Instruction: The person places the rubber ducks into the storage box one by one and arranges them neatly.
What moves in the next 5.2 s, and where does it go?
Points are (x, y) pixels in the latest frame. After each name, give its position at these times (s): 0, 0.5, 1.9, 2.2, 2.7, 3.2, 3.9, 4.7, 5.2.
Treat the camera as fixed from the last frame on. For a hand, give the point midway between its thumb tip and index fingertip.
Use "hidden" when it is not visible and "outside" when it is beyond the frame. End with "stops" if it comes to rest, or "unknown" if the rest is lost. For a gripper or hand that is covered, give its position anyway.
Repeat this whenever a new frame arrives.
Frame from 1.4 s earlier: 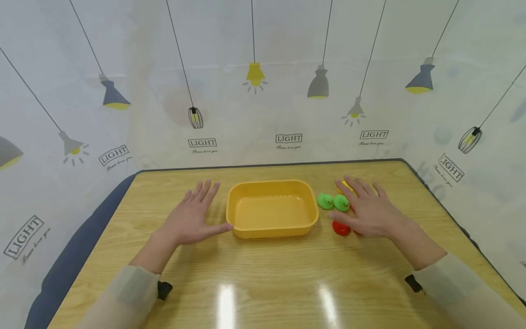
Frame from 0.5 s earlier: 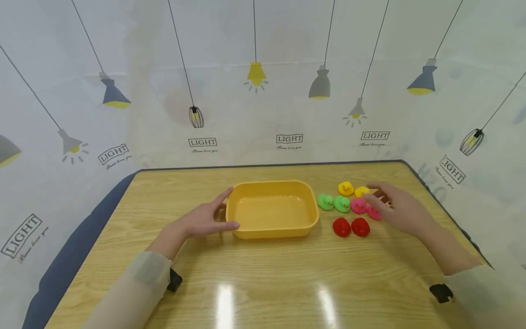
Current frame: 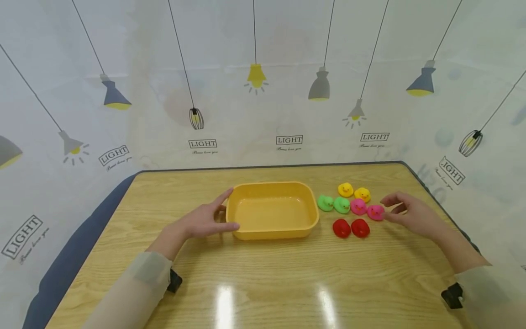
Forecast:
pink rubber duck: (376, 212) (375, 212) (377, 211) (371, 200) (331, 197) (294, 195) (258, 198) (245, 206) (243, 205)
right hand: (375, 207) (367, 210) (369, 207) (364, 200) (329, 196) (294, 195) (259, 196) (246, 204) (245, 204)

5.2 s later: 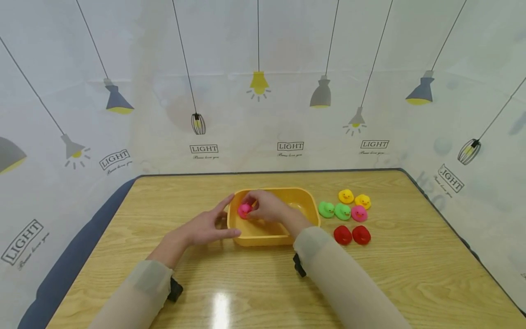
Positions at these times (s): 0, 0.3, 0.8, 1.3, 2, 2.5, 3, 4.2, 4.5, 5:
red rubber duck: (361, 235) (361, 235) (361, 235) (361, 235) (361, 235) (361, 235) (361, 235) (361, 235) (362, 234) (360, 219)
right hand: (246, 209) (247, 208) (258, 205) (277, 208) (331, 215) (355, 223) (360, 231) (358, 233) (358, 232) (359, 218)

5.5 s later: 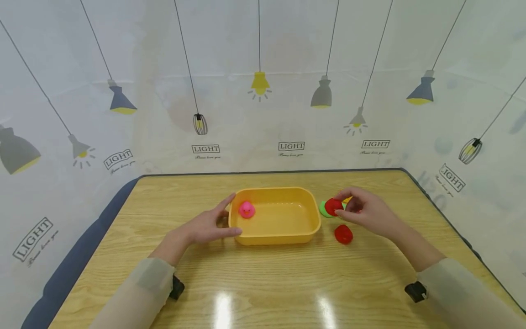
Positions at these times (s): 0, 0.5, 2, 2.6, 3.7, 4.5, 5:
red rubber duck: (334, 207) (298, 203) (262, 209) stops
right hand: (332, 206) (299, 202) (264, 207) (263, 207) (266, 204) (319, 193) (360, 193)

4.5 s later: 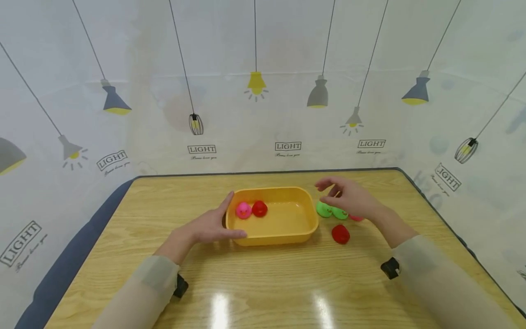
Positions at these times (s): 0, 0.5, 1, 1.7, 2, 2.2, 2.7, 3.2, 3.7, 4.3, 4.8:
yellow rubber duck: (360, 201) (360, 201) (360, 201) (360, 199) (362, 200) (365, 199) (362, 193) (326, 191) (298, 196) (278, 202) (275, 205)
right hand: (316, 193) (357, 192) (361, 196) (357, 199) (359, 198) (361, 198) (358, 191) (326, 192) (298, 196) (278, 200) (275, 202)

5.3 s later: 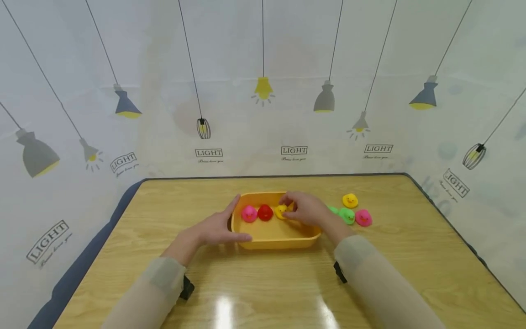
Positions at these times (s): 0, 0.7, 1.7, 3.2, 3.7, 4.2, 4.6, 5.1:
right hand: (281, 208) (281, 209) (282, 209) (351, 208) (360, 214) (359, 216) (360, 217) (363, 220)

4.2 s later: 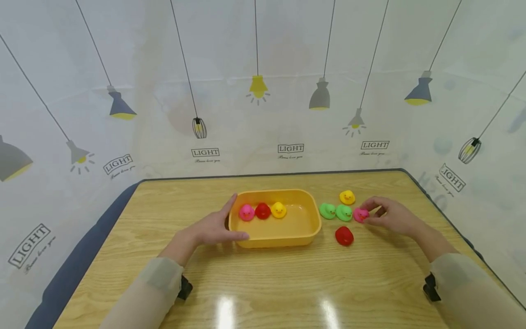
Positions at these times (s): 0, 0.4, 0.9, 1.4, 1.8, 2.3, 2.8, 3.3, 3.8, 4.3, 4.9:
pink rubber duck: (361, 215) (362, 215) (363, 217) (364, 219) (349, 212) (320, 202) (300, 202) (295, 207) stops
right hand: (357, 213) (357, 214) (360, 217) (360, 218) (346, 212) (318, 203) (299, 201) (294, 205) stops

